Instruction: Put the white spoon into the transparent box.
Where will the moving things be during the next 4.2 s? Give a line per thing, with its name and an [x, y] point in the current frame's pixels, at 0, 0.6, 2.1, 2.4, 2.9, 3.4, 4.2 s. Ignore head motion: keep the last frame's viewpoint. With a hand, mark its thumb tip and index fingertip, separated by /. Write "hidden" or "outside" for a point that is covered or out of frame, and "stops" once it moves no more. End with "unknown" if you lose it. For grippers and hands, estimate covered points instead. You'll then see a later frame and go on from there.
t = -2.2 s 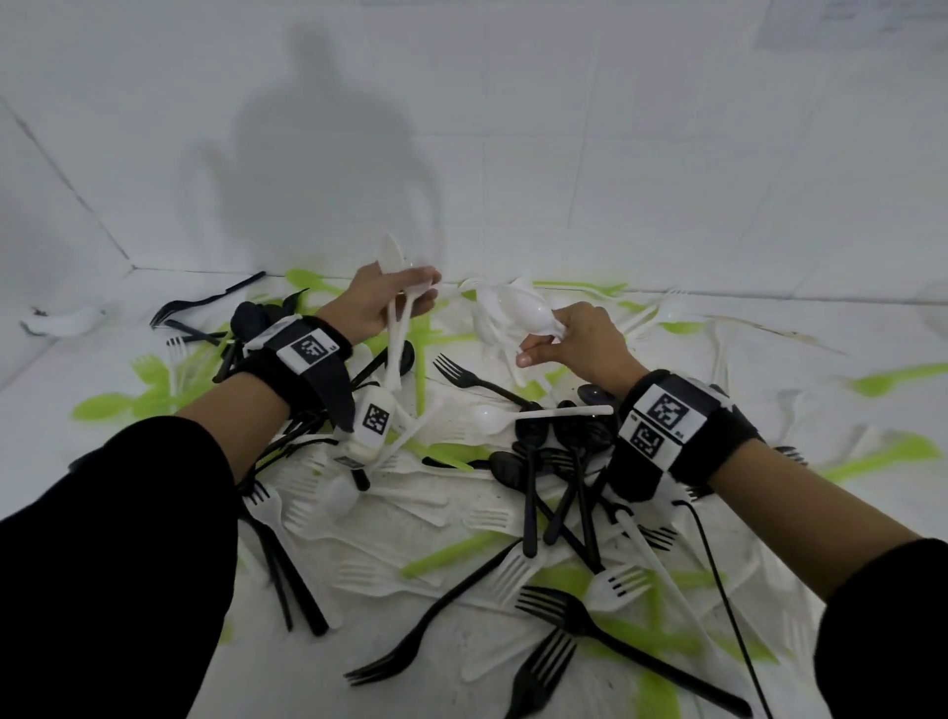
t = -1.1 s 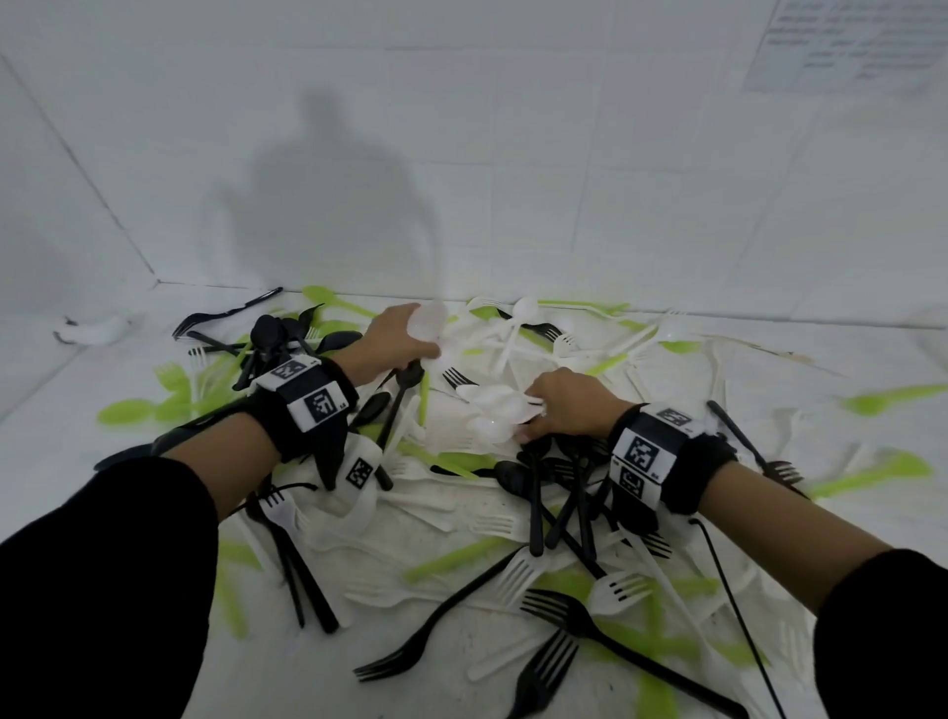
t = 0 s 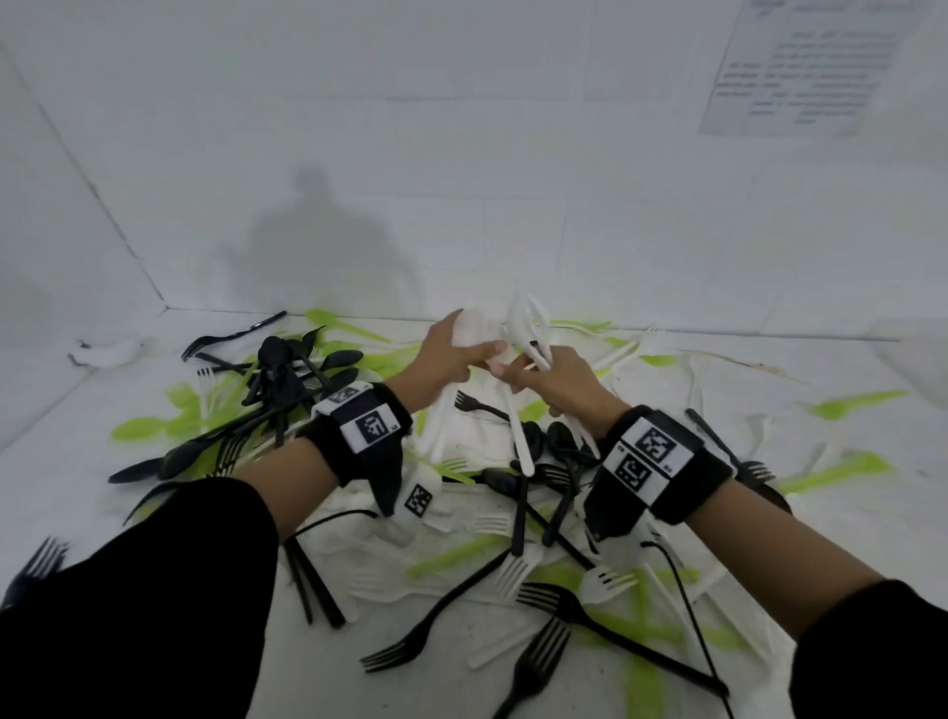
bunch of white plastic spoons: [526, 344] [500, 371] [474, 405] [448, 415] [452, 423] [453, 424] [456, 400]
left hand: [501, 343]/[488, 329] [451, 316]/[488, 340] [462, 356]/[478, 362] [421, 346]/[437, 359] [452, 367]/[447, 372] [452, 351]/[447, 364] [452, 354]/[457, 358]
right hand: [492, 363]/[512, 380] [475, 372]/[476, 389] [476, 378]/[483, 392] [482, 388]/[489, 406] [468, 404]/[476, 437] [453, 403]/[453, 406] [468, 414]/[464, 424]

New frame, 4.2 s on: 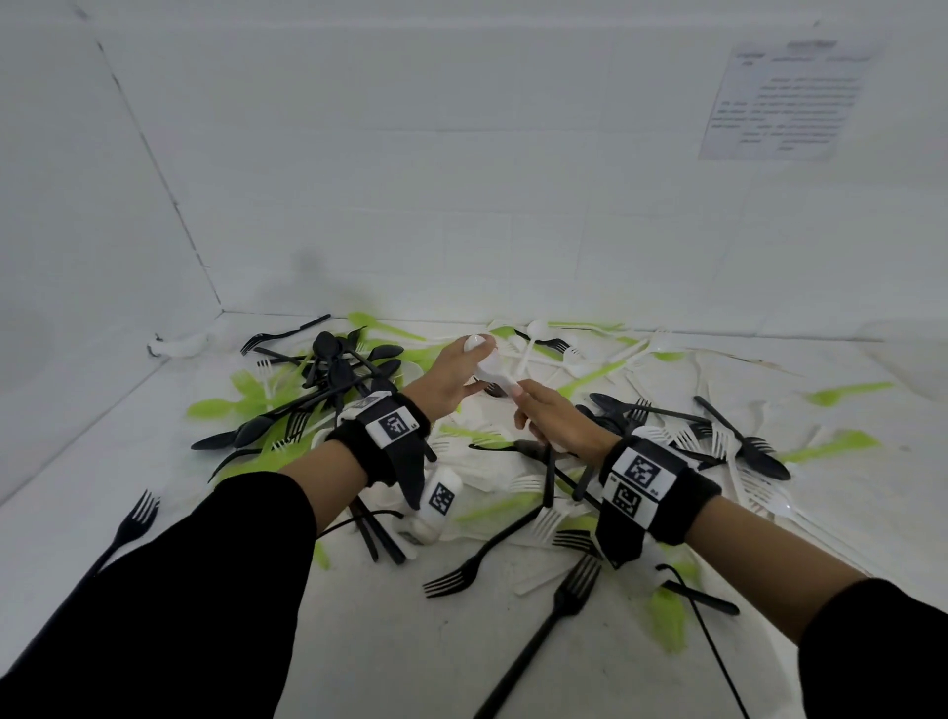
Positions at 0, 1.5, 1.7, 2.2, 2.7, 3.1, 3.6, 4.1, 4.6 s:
bunch of white plastic spoons: [496, 377] outside outside outside outside outside outside outside outside
left hand: [493, 338]/[497, 341] outside outside outside outside outside outside outside outside
right hand: [507, 387]/[503, 397] outside outside outside outside outside outside outside outside

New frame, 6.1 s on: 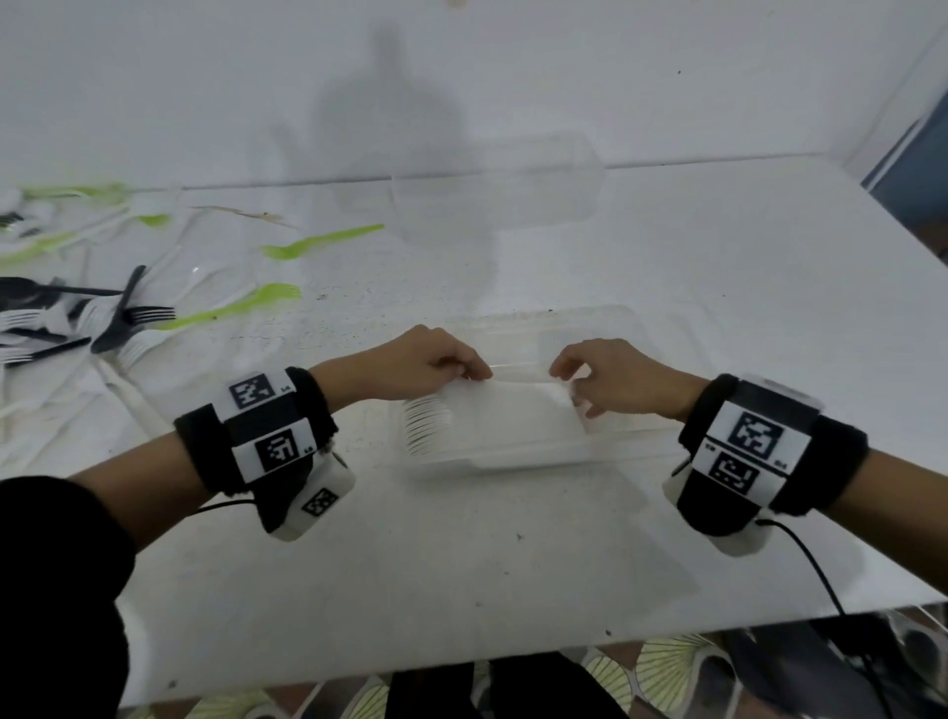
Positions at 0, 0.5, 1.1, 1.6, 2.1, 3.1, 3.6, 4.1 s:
bunch of white plastic spoons: [518, 381] [487, 378] hidden hidden hidden hidden hidden hidden
left hand: [452, 364]/[486, 370] [433, 341]/[461, 342] outside outside outside outside outside outside
right hand: [580, 383]/[552, 376] [514, 354]/[495, 349] [14, 368]/outside outside outside outside outside outside

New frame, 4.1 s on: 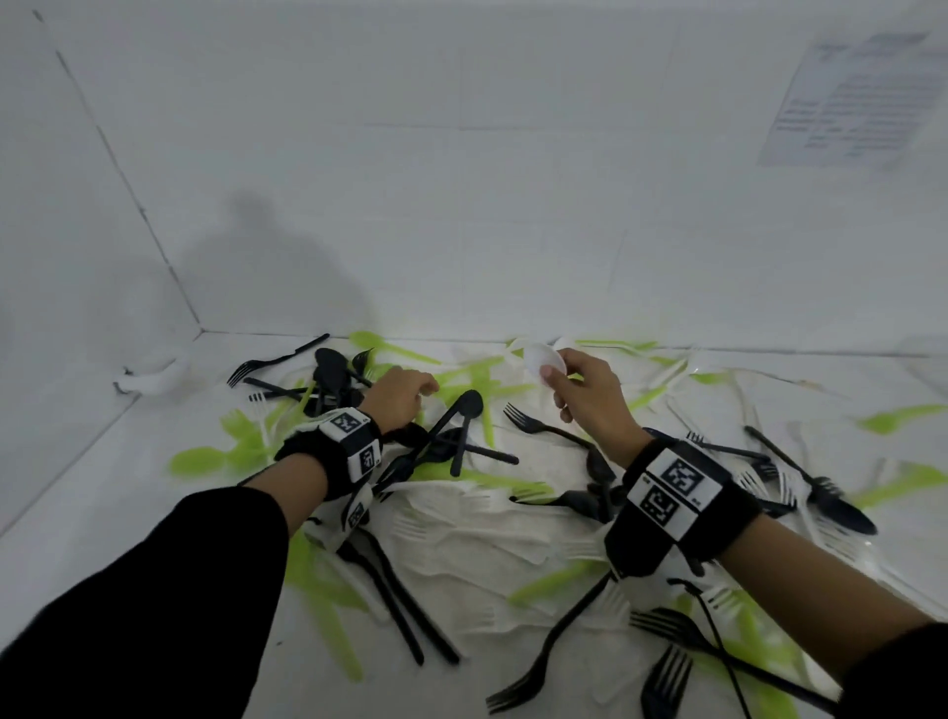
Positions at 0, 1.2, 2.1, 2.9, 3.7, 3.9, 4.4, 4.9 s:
bunch of white plastic spoons: [548, 368] [555, 345] [675, 338] [646, 371] [628, 339] [616, 348] [649, 326] [692, 298]
left hand: [407, 395]/[432, 390] [475, 315]/[493, 322] [571, 358]/[554, 343] [559, 307]/[550, 314] [569, 323]/[551, 337] [546, 348]/[547, 331] [571, 337]/[561, 330] [562, 364]/[552, 366]
right hand: [547, 364]/[545, 368] [554, 371]/[565, 375] [666, 356]/[673, 364] [626, 390]/[640, 390] [623, 353]/[639, 348] [615, 367]/[631, 359] [612, 377]/[630, 364] [683, 291]/[673, 306]

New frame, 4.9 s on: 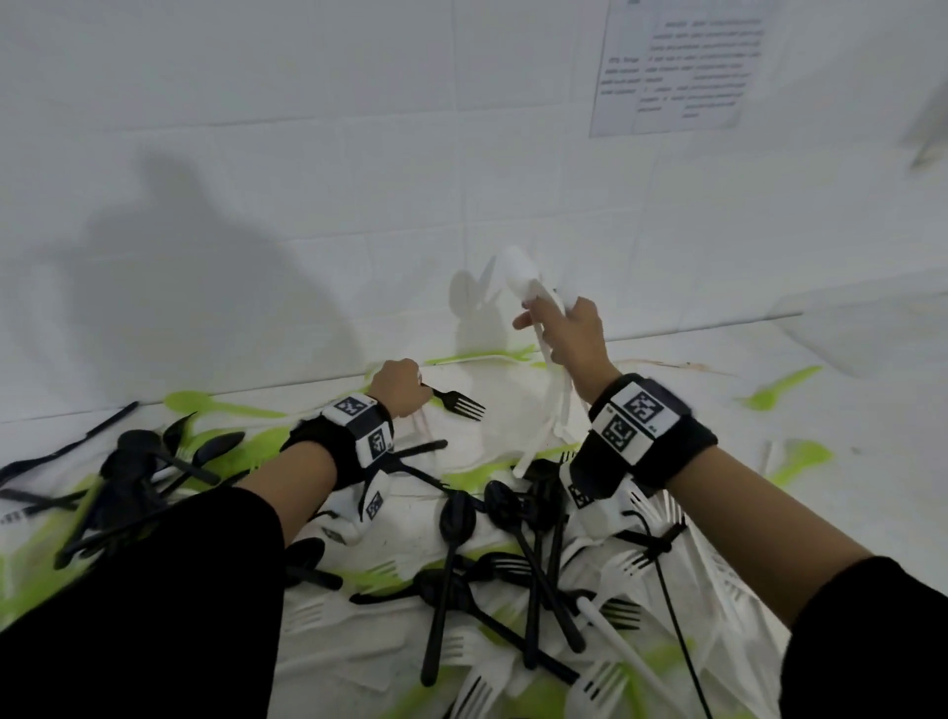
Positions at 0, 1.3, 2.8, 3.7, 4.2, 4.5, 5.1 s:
bunch of white plastic spoons: [539, 304] [566, 353] [230, 587] [254, 565] [247, 566] [216, 574] [99, 552]
left hand: [425, 394]/[415, 398] [451, 325]/[447, 333] [221, 484]/[246, 507] [220, 500]/[224, 478] [262, 491]/[262, 488] [211, 489]/[202, 479] [91, 454]/[64, 449]
right hand: [529, 297]/[520, 316] [562, 364]/[581, 377] [256, 569]/[255, 601] [253, 516]/[261, 526] [246, 501]/[262, 529] [253, 521]/[209, 526] [51, 556]/[108, 528]

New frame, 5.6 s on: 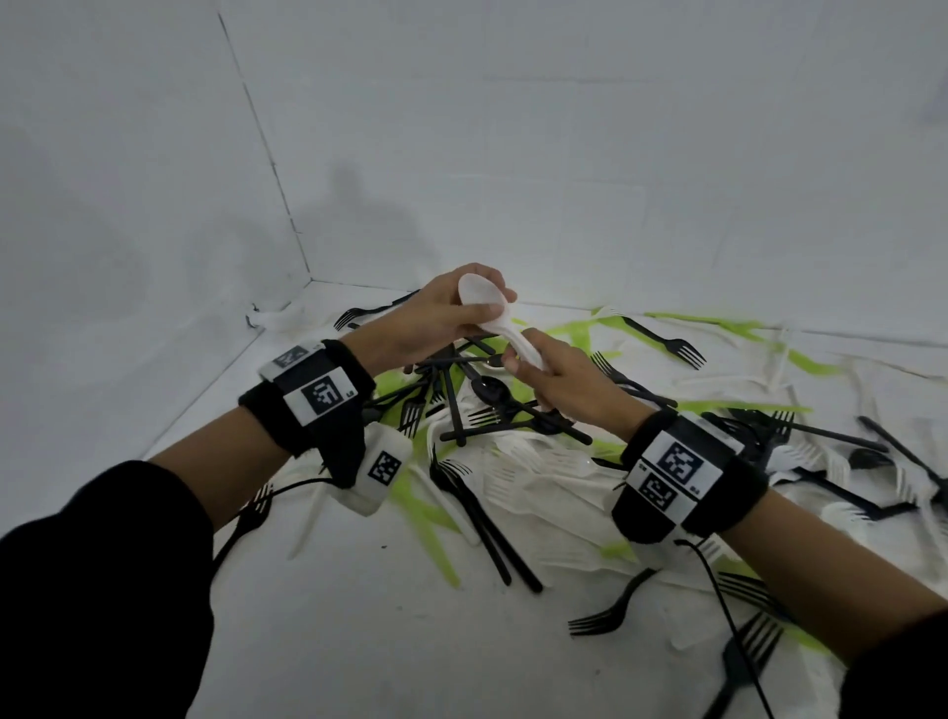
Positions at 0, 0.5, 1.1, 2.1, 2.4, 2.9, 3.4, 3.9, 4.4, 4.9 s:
bunch of white plastic spoons: [501, 320] [471, 321] [470, 307] [491, 402] [542, 404] [795, 504] outside outside outside outside
left hand: [500, 308]/[504, 293] [467, 310]/[478, 295] [449, 312]/[465, 284] [491, 392]/[496, 385] [547, 401]/[547, 386] [791, 493]/[804, 478] outside outside outside outside
right hand: [504, 354]/[506, 359] [490, 334]/[479, 333] [489, 328]/[485, 304] [504, 428]/[504, 410] [547, 433]/[552, 413] [820, 558]/[823, 528] outside outside outside outside

